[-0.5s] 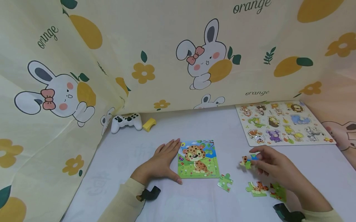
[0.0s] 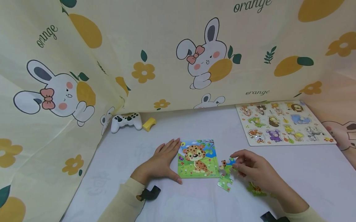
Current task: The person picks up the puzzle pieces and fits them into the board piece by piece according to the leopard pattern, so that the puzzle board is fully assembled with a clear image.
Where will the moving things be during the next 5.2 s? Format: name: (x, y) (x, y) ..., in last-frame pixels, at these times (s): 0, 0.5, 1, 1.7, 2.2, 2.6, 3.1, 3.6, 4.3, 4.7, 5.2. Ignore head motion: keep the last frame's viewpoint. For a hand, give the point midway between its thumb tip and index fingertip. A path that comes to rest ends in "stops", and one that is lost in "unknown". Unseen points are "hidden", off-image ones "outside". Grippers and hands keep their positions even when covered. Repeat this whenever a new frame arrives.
blue and green puzzle piece: (228, 165) (214, 158) (209, 155) stops
green grass puzzle piece: (225, 183) (225, 183) (225, 183) (225, 183) (225, 183) (225, 183) (225, 183) (226, 179) (223, 163) (214, 164) (197, 167)
right hand: (235, 160) (220, 156) (215, 153) (208, 168) (209, 164) (227, 157) (224, 176) (227, 180) (224, 160) (217, 161) (201, 161)

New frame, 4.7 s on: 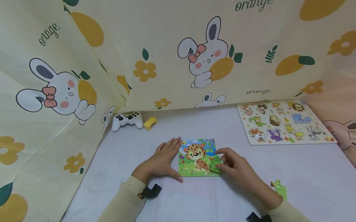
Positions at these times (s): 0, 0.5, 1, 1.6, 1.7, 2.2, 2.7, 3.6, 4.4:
green grass puzzle piece: (215, 163) (197, 165) (188, 167) stops
right hand: (218, 159) (201, 160) (191, 161) (192, 164) (192, 163) (190, 163) (191, 157) (252, 139) (258, 181)

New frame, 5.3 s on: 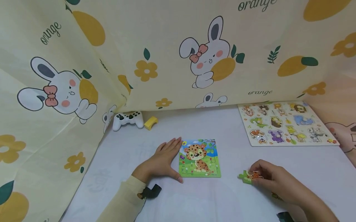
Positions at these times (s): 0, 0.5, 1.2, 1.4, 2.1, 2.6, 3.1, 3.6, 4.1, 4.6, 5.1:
leopard body puzzle piece: (250, 176) (236, 172) (209, 168) (203, 165) (199, 166) stops
right hand: (253, 176) (244, 168) (218, 166) (212, 163) (207, 166) (207, 169) (212, 162) (242, 150) (285, 150) (279, 180) (278, 194)

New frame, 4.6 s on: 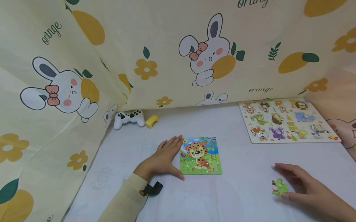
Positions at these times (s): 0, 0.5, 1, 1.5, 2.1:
green leopard tail puzzle piece: (280, 188) (281, 190) (272, 180) (242, 166) (214, 162)
right hand: (280, 177) (279, 191) (272, 174) (245, 160) (220, 156)

